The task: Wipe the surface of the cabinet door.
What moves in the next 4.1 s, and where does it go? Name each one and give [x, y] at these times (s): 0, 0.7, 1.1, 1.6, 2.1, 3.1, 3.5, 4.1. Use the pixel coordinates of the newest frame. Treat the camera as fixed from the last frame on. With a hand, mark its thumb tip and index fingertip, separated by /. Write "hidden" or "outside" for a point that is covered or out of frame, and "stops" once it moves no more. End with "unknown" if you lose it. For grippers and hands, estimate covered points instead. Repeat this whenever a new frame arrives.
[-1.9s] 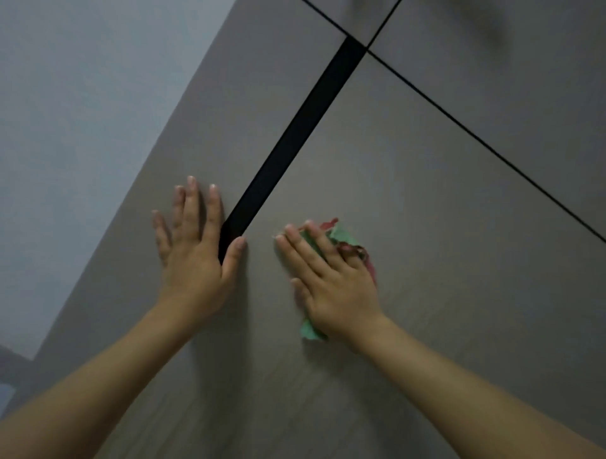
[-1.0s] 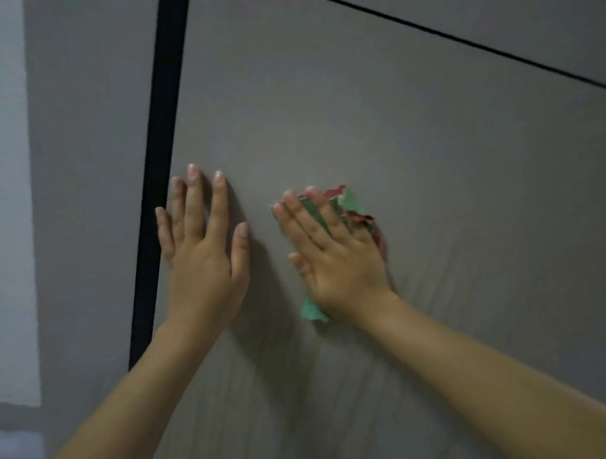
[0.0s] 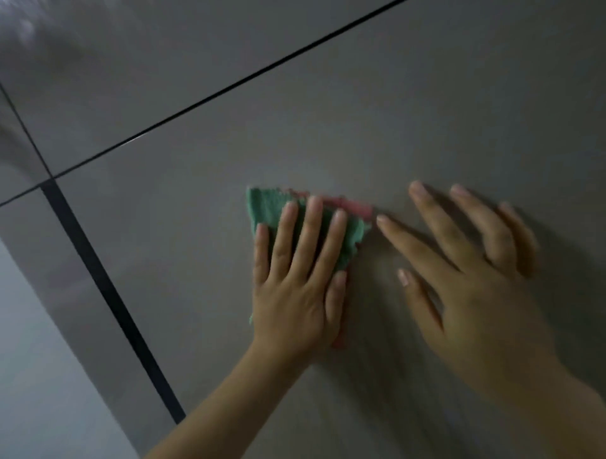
green and pink cleaning cloth: [306, 251] [366, 279] [497, 213] [362, 281] [293, 317] [480, 288] [573, 312] outside
left hand: [341, 265]/[338, 207] [362, 278]/[364, 224] [545, 215]/[540, 141] [385, 256]/[359, 199] [308, 292]/[271, 248] [522, 272]/[513, 208] outside outside
right hand: [406, 262]/[388, 215] [532, 279]/[521, 221] [605, 235]/[605, 181] [544, 263]/[541, 208] [490, 292]/[479, 242] outside outside outside

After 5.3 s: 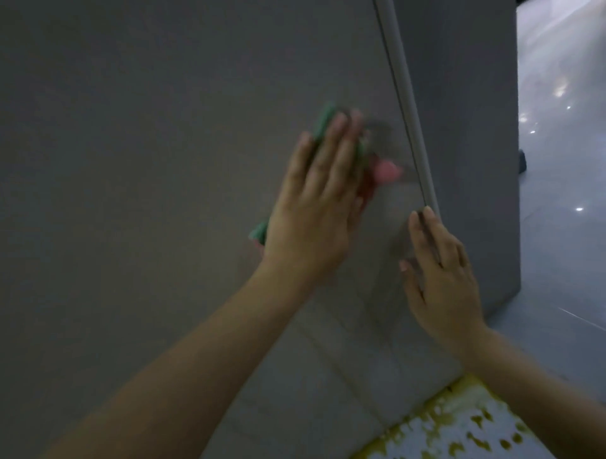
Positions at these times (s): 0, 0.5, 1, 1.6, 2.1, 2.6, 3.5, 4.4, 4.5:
green and pink cleaning cloth: [327, 194] [300, 207] [289, 238] [319, 290] [307, 306] [298, 357] [222, 369] [139, 370] [177, 419]
left hand: [357, 192]/[357, 138] [333, 206]/[325, 155] [321, 237]/[318, 191] [344, 290]/[358, 256] [332, 307]/[343, 275] [309, 365]/[334, 337] [256, 383]/[289, 352] [188, 355]/[166, 322] [210, 410]/[218, 375]
right hand: [405, 255]/[417, 212] [390, 262]/[418, 215] [389, 264]/[415, 220] [390, 276]/[404, 235] [392, 277]/[406, 235] [392, 278]/[405, 235] [320, 331]/[312, 289] [259, 364]/[246, 321] [239, 377]/[214, 338]

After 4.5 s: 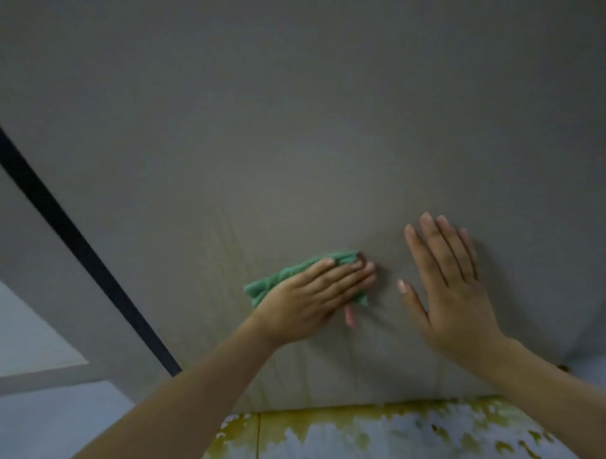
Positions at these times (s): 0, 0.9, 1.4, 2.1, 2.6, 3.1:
green and pink cleaning cloth: [311, 284] [226, 207] [205, 254] [132, 282] [108, 308] [139, 346]
left hand: [336, 292]/[368, 264] [252, 180]/[207, 133] [223, 223]/[158, 193] [111, 247]/[62, 251] [92, 278]/[37, 291] [112, 337]/[79, 349]
right hand: [402, 272]/[412, 223] [331, 224]/[334, 169] [300, 226]/[292, 170] [179, 241]/[125, 217] [131, 271]/[90, 256] [146, 283]/[91, 269]

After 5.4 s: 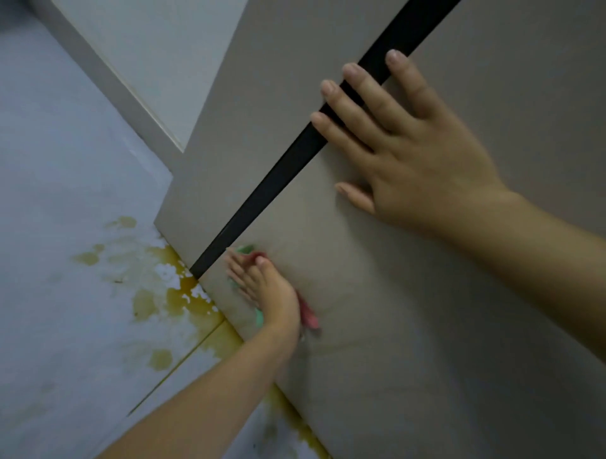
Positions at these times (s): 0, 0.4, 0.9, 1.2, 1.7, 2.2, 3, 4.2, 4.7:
green and pink cleaning cloth: [271, 289] [292, 273] [323, 292] [328, 290] [319, 319] [275, 332] [252, 314] [323, 363] [367, 313]
left hand: [250, 248]/[233, 255] [303, 237]/[266, 216] [355, 260]/[317, 225] [312, 278]/[306, 232] [251, 247]/[232, 200] [248, 238]/[201, 193] [246, 236]/[198, 199] [260, 268]/[229, 249] [265, 248]/[238, 247]
right hand: [340, 171]/[324, 97] [364, 208]/[344, 163] [406, 314]/[389, 271] [337, 335]/[320, 285] [292, 327]/[266, 295] [250, 346]/[226, 325] [226, 329]/[205, 304] [300, 355]/[291, 316] [332, 295]/[343, 253]

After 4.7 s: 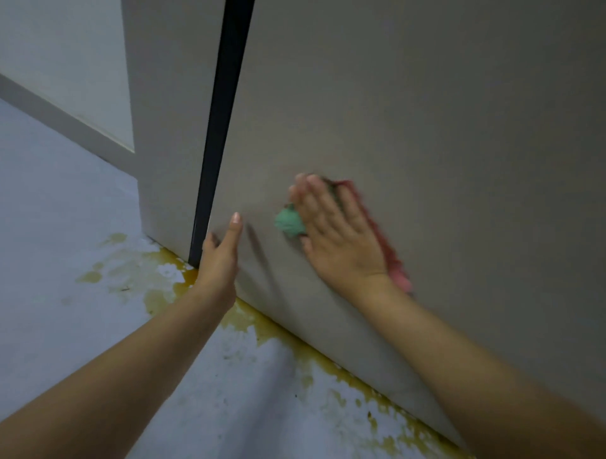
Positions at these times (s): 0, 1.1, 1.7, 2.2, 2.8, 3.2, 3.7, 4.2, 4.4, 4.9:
green and pink cleaning cloth: [343, 232] [395, 216] [381, 306] [382, 329] [392, 352] [422, 331] [440, 387] [348, 357] [359, 369] [383, 394]
left hand: [236, 210]/[220, 224] [228, 212]/[227, 222] [269, 215]/[228, 232] [303, 239]/[238, 241] [336, 285]/[289, 243] [351, 293]/[292, 251] [350, 295]/[293, 253] [346, 299]/[288, 257] [357, 306]/[290, 258] [396, 329]/[324, 285]
right hand: [307, 227]/[300, 182] [357, 210]/[349, 157] [368, 306]/[335, 277] [368, 331]/[337, 305] [377, 347]/[346, 326] [401, 317]/[405, 285] [449, 383]/[412, 353] [331, 361]/[304, 342] [345, 376]/[318, 359] [378, 392]/[364, 367]

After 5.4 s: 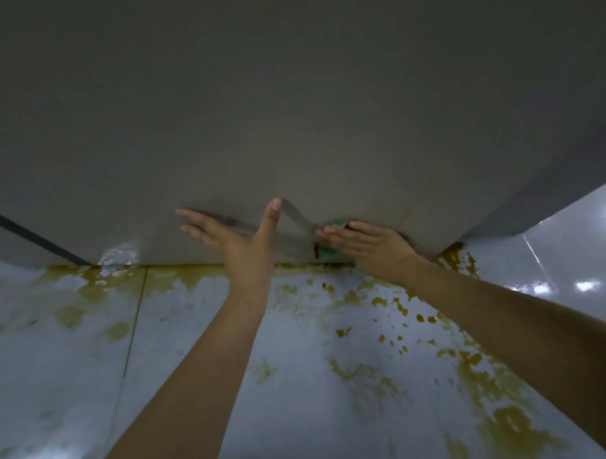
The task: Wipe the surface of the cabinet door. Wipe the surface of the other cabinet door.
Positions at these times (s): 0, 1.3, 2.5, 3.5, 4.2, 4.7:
green and pink cleaning cloth: [352, 244] [408, 180] [380, 241] [317, 299] hidden hidden
left hand: [277, 200]/[184, 208] [338, 156]/[245, 183] [348, 182]/[269, 198] [275, 253]/[260, 246] unknown
right hand: [359, 242]/[320, 237] [385, 163]/[438, 135] [418, 233]/[419, 251] [338, 275]/[332, 276] unknown

